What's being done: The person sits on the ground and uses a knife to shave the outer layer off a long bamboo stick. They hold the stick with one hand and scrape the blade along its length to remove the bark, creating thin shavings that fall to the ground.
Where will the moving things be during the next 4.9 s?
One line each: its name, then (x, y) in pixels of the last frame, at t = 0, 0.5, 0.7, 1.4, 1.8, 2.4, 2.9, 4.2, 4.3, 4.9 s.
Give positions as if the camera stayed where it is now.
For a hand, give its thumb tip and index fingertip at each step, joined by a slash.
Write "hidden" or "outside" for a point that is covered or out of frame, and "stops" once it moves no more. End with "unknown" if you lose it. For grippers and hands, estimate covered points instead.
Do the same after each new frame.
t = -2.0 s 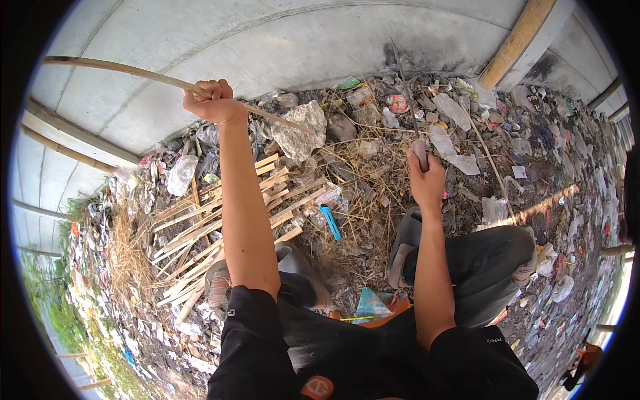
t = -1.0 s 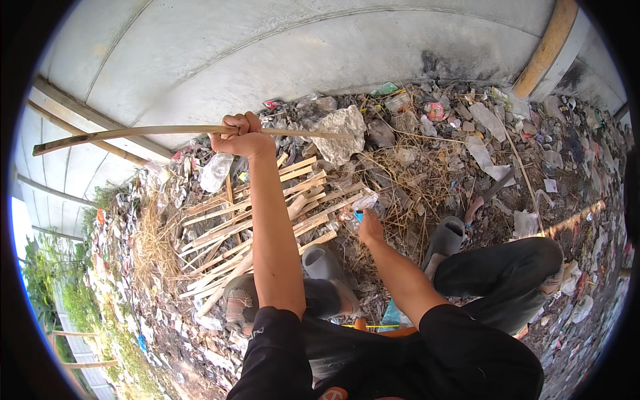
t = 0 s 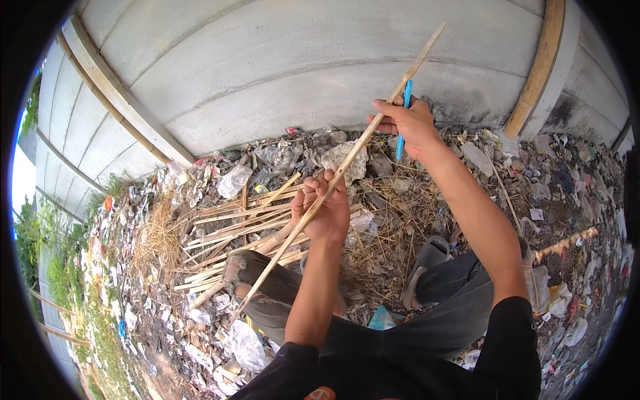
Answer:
long bamboo strip: (345, 166) (394, 190) (387, 191) (400, 191) (375, 147) (355, 144) (361, 150) (397, 147) (396, 151) (426, 165)
blue utility knife: (404, 120) (451, 141) (446, 136) (464, 130) (464, 120) (432, 128) (414, 126) (403, 141) (397, 166) (459, 114)
left hand: (300, 187)/(315, 182) (393, 323)/(410, 317) (402, 313)/(422, 299) (370, 243)/(366, 217) (340, 203)/(353, 207) (338, 197)/(353, 190) (345, 205)/(355, 198) (368, 215)/(376, 207) (368, 214)/(376, 207) (364, 249)/(367, 239)
right hand: (382, 104)/(398, 107) (428, 132)/(443, 133) (427, 125)/(442, 127) (446, 115)/(455, 119) (471, 89)/(464, 114) (446, 115)/(442, 127) (446, 141)/(441, 139) (406, 174)/(414, 178) (396, 196)/(408, 196) (466, 123)/(475, 137)

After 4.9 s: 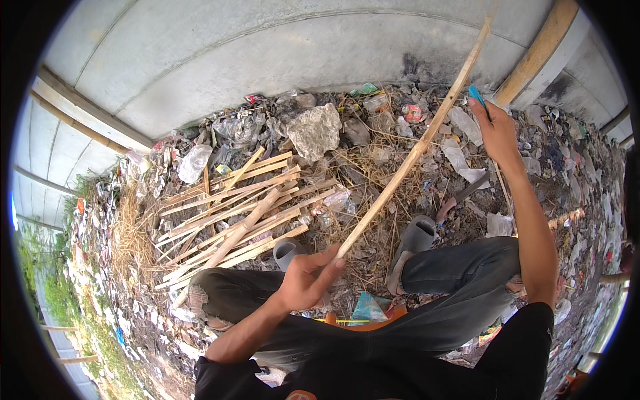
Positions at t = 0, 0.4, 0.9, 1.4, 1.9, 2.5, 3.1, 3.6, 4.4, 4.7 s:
long bamboo strip: (416, 153) (390, 132) (385, 134) (385, 137) (390, 143) (394, 141) (421, 153) (419, 145) (413, 135) (414, 174)
blue utility knife: (480, 102) (436, 153) (375, 206) (376, 217) (405, 153) (371, 219) (478, 111) (449, 135) (565, 140) (586, 178)
left hand: (340, 265)/(343, 248) (338, 248)/(351, 230) (336, 238)/(355, 239) (332, 241)/(355, 240) (340, 253)/(353, 248) (340, 246)/(347, 238) (346, 261)/(346, 244) (347, 254)/(341, 232) (331, 249)/(328, 233) (284, 254)/(283, 240)
right hand: (469, 99)/(476, 116) (424, 155)/(436, 170) (367, 212)/(394, 209) (365, 226)/(394, 224) (388, 164)/(409, 179) (363, 229)/(386, 225) (472, 102)/(464, 120) (421, 145)/(428, 158) (571, 116)/(565, 117) (566, 162)/(573, 159)

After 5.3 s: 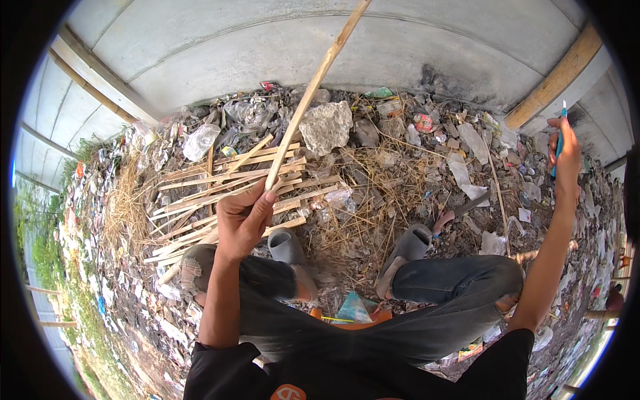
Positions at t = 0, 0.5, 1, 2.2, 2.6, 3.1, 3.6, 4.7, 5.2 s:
long bamboo strip: (315, 82) (409, 128) (393, 135) (391, 138) (387, 136) (396, 148) (441, 156) (427, 142) (401, 135)
blue utility knife: (560, 140) (365, 215) (399, 162) (384, 181) (392, 161) (444, 117) (470, 130) (459, 125) (367, 209)
left hand: (270, 194)/(276, 183) (341, 228)/(341, 217) (342, 224)/(339, 215) (335, 232)/(338, 228) (331, 230)/(335, 220) (328, 242)/(333, 230) (346, 246)/(348, 230) (336, 243)/(340, 237) (335, 234)/(337, 228)
right hand: (562, 118)/(550, 124) (355, 224)/(373, 214) (389, 168)/(408, 174) (372, 190)/(392, 193) (376, 172)/(395, 180) (441, 113)/(446, 138) (467, 116)/(466, 140) (449, 124)/(452, 143) (359, 216)/(380, 209)

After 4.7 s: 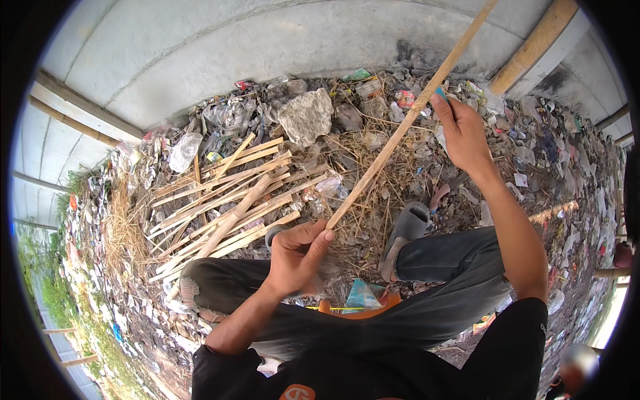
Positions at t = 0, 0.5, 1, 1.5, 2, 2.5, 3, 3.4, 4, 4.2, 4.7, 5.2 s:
long bamboo strip: (410, 118) (382, 115) (395, 118) (378, 119) (376, 116) (379, 120) (420, 130) (410, 121) (406, 119) (403, 121) (386, 117) (402, 115)
blue utility knife: (442, 97) (356, 196) (417, 139) (393, 138) (391, 129) (380, 157) (462, 98) (422, 150) (421, 143) (418, 145) (377, 188) (407, 158)
left hand: (329, 235)/(333, 228) (327, 226)/(329, 218) (328, 234)/(332, 226) (324, 231)/(328, 224) (324, 224)/(330, 221) (326, 227)/(329, 221) (335, 242)/(338, 230) (334, 236)/(341, 227) (333, 234)/(348, 230) (334, 237)/(350, 232) (334, 233)/(349, 214) (349, 252)/(359, 234)
right hand: (431, 97)/(437, 116) (348, 204)/(370, 194) (402, 141)/(414, 151) (378, 147)/(399, 154) (379, 136)/(400, 145) (371, 164)/(391, 164) (451, 95)/(442, 103) (415, 137)/(391, 135) (402, 130)/(388, 155) (393, 140)/(387, 162) (351, 205)/(352, 191) (380, 169)/(376, 153)

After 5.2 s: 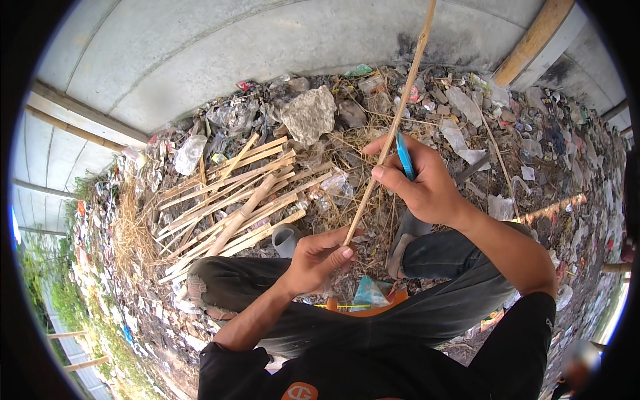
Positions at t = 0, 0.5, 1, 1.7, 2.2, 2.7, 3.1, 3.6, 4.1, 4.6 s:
long bamboo strip: (400, 112) (406, 122) (309, 196) (348, 192) (341, 184) (337, 204) (340, 199) (334, 199) (338, 208) (330, 201)
blue utility knife: (405, 157) (422, 145) (377, 189) (395, 174) (368, 174) (394, 115) (371, 169) (399, 132) (377, 170) (441, 92)
left hand: (350, 252)/(361, 234) (349, 251)/(358, 234) (322, 267)/(327, 265) (330, 220)/(346, 219) (332, 220)/(339, 211) (325, 238)/(331, 226) (328, 233)/(331, 220) (326, 230)/(326, 216) (326, 241)/(322, 229) (316, 233)/(331, 231)
right hand: (378, 168)/(374, 153) (389, 151)/(390, 147) (383, 193)/(375, 179) (380, 179)/(386, 151) (361, 180)/(378, 176) (387, 117)/(402, 130) (368, 175)/(388, 174) (401, 135)/(415, 143) (373, 164)/(390, 169) (437, 90)/(440, 115)

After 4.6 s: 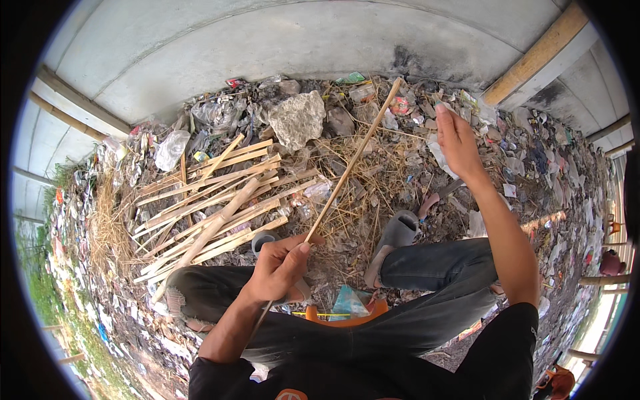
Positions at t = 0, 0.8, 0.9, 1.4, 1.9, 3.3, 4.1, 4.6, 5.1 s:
long bamboo strip: (323, 214) (326, 219) (329, 229) (328, 223) (328, 222) (320, 218) (329, 216) (282, 193) hidden
blue utility knife: (442, 112) (370, 168) (410, 117) (369, 188) (403, 133) (413, 194) (367, 214) (355, 227) (351, 239)
left hand: (307, 246)/(321, 244) (314, 252)/(323, 242) (315, 256)/(323, 245) (317, 253)/(320, 238) (318, 255)/(317, 243) (316, 258)/(310, 231) (315, 249)/(321, 257) (270, 228)/(277, 222) unknown
right hand: (440, 110)/(438, 134) (368, 170)/(381, 180) (401, 123)/(406, 140) (362, 191)/(378, 198) (400, 130)/(408, 139) (408, 207)/(428, 207) (358, 230)/(377, 218) (353, 239)/(371, 230) (345, 256)/(355, 240)

